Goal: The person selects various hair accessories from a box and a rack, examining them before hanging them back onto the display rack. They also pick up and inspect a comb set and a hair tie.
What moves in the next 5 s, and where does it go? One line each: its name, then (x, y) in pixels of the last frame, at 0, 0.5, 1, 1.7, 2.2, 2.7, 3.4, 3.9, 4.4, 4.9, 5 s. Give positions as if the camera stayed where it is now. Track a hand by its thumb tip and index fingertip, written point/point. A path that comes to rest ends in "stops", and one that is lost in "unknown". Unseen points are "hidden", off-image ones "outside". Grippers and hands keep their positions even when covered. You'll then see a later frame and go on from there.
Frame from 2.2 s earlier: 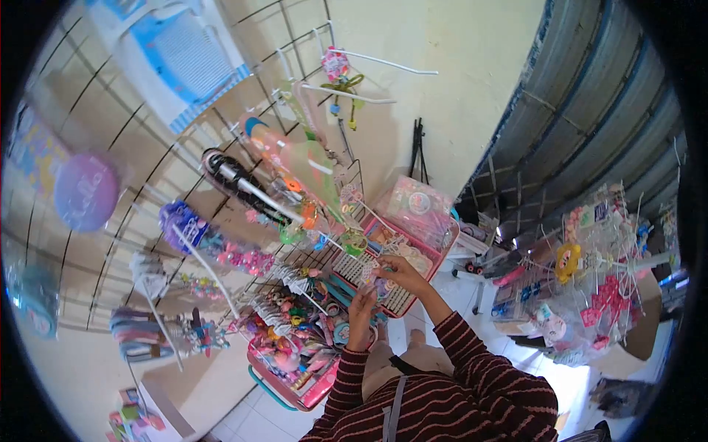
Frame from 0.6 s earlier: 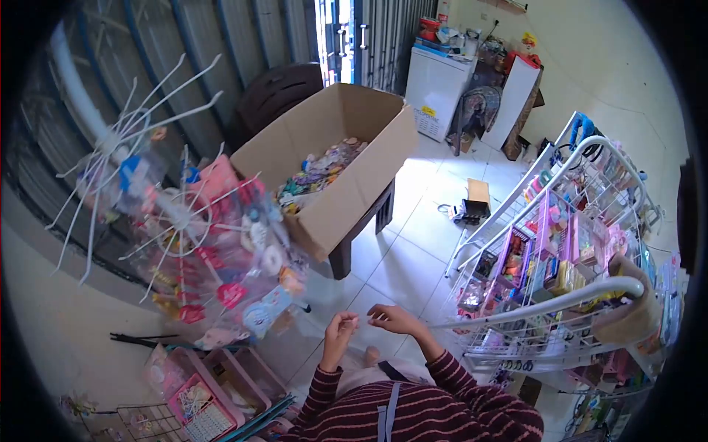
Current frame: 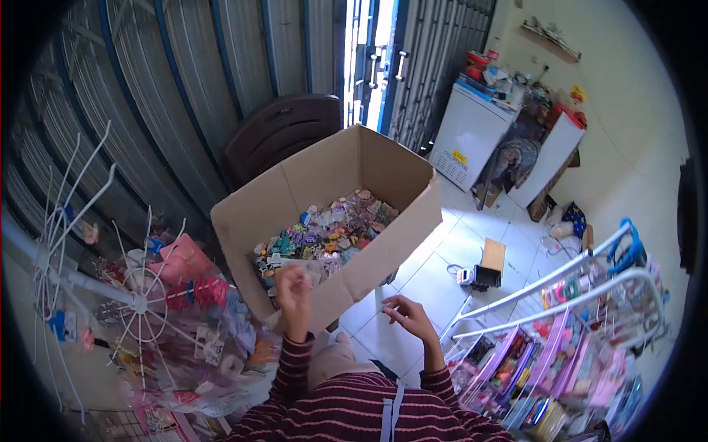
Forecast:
packet of colorful beads with purple header: hidden hidden hidden (320, 192) (300, 189) (213, 279) (178, 304) (205, 284) (192, 290) (184, 385) (195, 375)
yellow beaded bow charm with purple tag: hidden hidden hidden (291, 240) (270, 235) (291, 413) outside outside outside stops
left hand: (307, 279)/(301, 273) (295, 193)/(287, 184) (311, 252)/(300, 249) (296, 241)/(288, 241) (254, 251)/(245, 250) outside outside outside outside stops
right hand: (387, 310)/(384, 304) (363, 171)/(363, 169) (342, 205)/(338, 201) (320, 179)/(318, 175) (293, 150)/(293, 150) (208, 224)/(201, 215) (157, 272)/(99, 187) (183, 265)/(105, 203) (174, 277)/(97, 217) (164, 389)/(76, 359) (166, 370)/(75, 332)

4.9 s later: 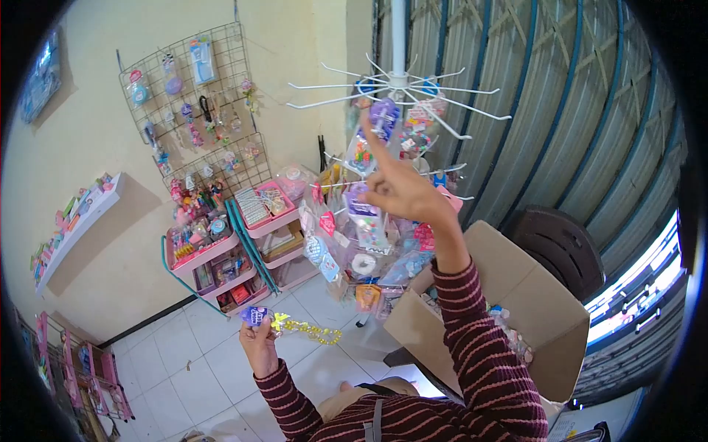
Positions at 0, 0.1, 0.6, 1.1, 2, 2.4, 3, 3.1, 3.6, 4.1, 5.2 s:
packet of colorful beads with purple header: (365, 217) (379, 225) (380, 182) (371, 180) (394, 135) stops
yellow beaded bow charm with purple tag: (290, 325) (285, 327) (299, 320) (295, 322) (289, 321) (254, 304) (205, 202) (201, 201) (184, 131) (188, 126) hidden
left hand: (263, 318)/(258, 313) (258, 320)/(254, 315) (272, 312)/(269, 306) (269, 314)/(266, 310) (279, 316)/(272, 308) (252, 308)/(240, 300) (220, 240)/(224, 238) (217, 238)/(221, 238) (195, 169)/(193, 166) (200, 159)/(200, 160) (272, 271)/(276, 273)
right hand: (366, 198)/(369, 122) (385, 199)/(392, 121) (389, 155)/(407, 93) (379, 143)/(393, 93) (290, 300)/(287, 280) (248, 296)/(249, 295) (206, 185)/(208, 189) (205, 188)/(206, 191) (187, 116)/(187, 118) (189, 117)/(193, 119) (289, 329)/(296, 327)

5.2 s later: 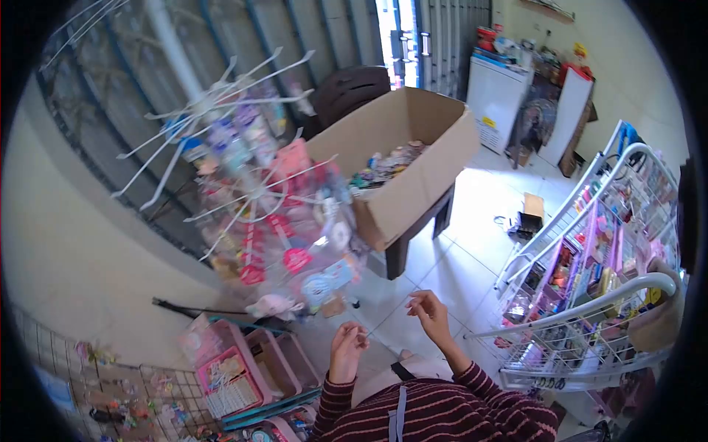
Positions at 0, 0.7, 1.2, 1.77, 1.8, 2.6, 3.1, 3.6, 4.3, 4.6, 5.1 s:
teal strap keychain: hidden hidden hidden (357, 169) (357, 169) (364, 125) (382, 52) (420, 106) (210, 350) (178, 347) (126, 361)
teal strap keychain: hidden hidden hidden (357, 183) (357, 183) (353, 165) (374, 85) (472, 224) outside (243, 441) (175, 420)
left hand: (349, 330)/(351, 326) (392, 167)/(390, 165) (353, 118)/(352, 123) (353, 191)/(348, 186) (353, 191)/(348, 186) (359, 160)/(352, 164) (387, 82)/(371, 86) (494, 212)/(456, 246) outside outside (174, 427)/(168, 423)
right hand: (412, 307)/(409, 299) (474, 201)/(473, 198) (399, 114)/(395, 112) (366, 167)/(359, 167) (366, 171)/(359, 171) (363, 129)/(364, 129) (388, 46)/(375, 58) (419, 101)/(405, 93) (210, 344)/(188, 343) (165, 342)/(157, 340) (112, 357)/(107, 354)

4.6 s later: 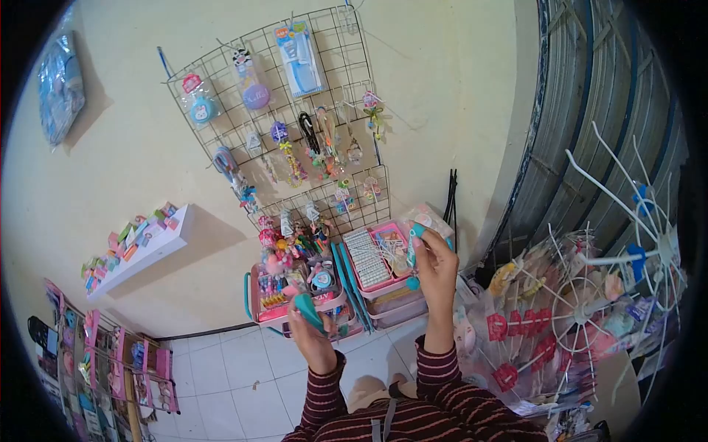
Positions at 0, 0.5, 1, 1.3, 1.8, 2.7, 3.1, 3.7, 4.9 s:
teal strap keychain: (414, 252) (381, 174) (351, 119) (359, 121) (358, 121) (349, 122) (349, 122) (349, 122) hidden
teal strap keychain: (310, 314) (329, 228) (335, 187) (339, 178) (337, 176) (350, 160) (370, 130) (354, 126) hidden
left hand: (291, 313)/(300, 296) (319, 226)/(323, 217) (328, 183)/(332, 178) (333, 175)/(334, 170) (332, 173)/(332, 167) (343, 160)/(340, 149) (343, 169)/(333, 154) (340, 179)/(329, 169) (457, 417)/(472, 400)
right hand: (417, 241)/(417, 228) (379, 157)/(380, 150) (351, 109)/(353, 104) (358, 106)/(358, 101) (353, 109)/(355, 103) (344, 178)/(347, 172) (365, 137)/(359, 139) (367, 150)/(371, 140) (469, 437)/(471, 429)

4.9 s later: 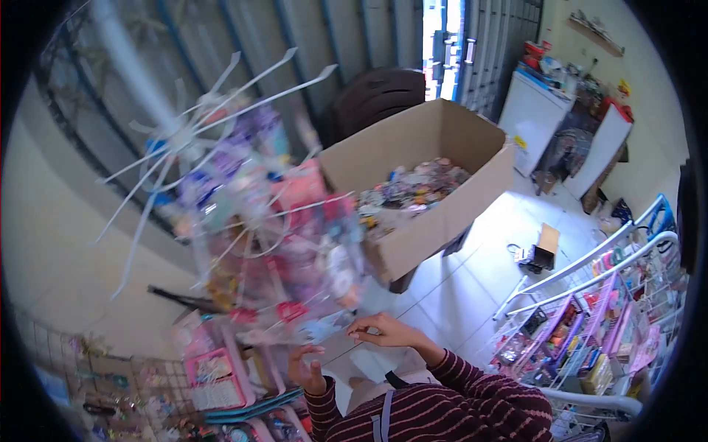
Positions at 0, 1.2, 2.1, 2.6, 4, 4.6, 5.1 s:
small charm on white card: hidden hidden hidden (381, 142) outside outside outside
small charm on white card: hidden hidden hidden (370, 160) outside outside outside
left hand: (317, 363)/(306, 345) (388, 162)/(384, 161) (376, 204)/(374, 211) (373, 160)/(370, 162) outside outside outside
right hand: (357, 338)/(350, 335) (431, 147)/(429, 145) (381, 188)/(377, 189) (384, 145)/(383, 146) outside outside outside

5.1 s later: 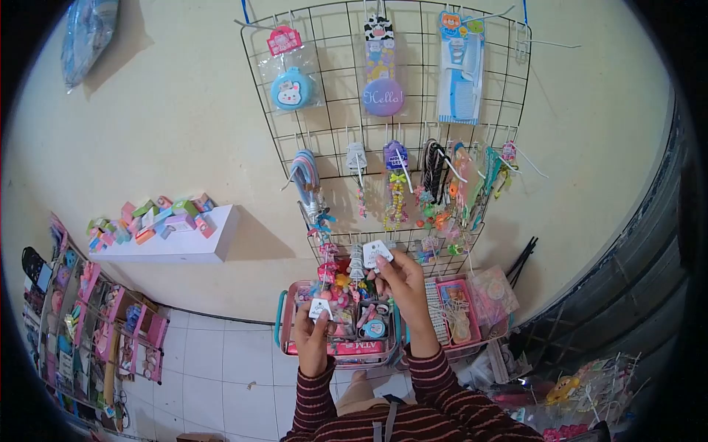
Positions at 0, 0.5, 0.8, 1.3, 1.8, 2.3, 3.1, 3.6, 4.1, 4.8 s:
small charm on white card: (376, 259) (363, 197) (364, 197) (358, 165) (356, 157) (356, 157) (356, 157) hidden hidden hidden
small charm on white card: (321, 312) (313, 249) (318, 239) (321, 237) (342, 237) (365, 218) (361, 166) hidden hidden hidden
left hand: (323, 311)/(320, 303) (318, 250)/(315, 243) (322, 240)/(321, 233) (324, 238)/(322, 230) (347, 242)/(332, 220) (364, 255)/(357, 237) (362, 244)/(364, 238) (403, 348)/(404, 352) outside unknown
right hand: (380, 260)/(373, 259) (366, 196)/(360, 203) (371, 194)/(361, 199) (359, 165)/(355, 170) (346, 237)/(348, 232) (366, 202)/(368, 202) (364, 180)/(376, 170) (420, 396)/(431, 384) unknown

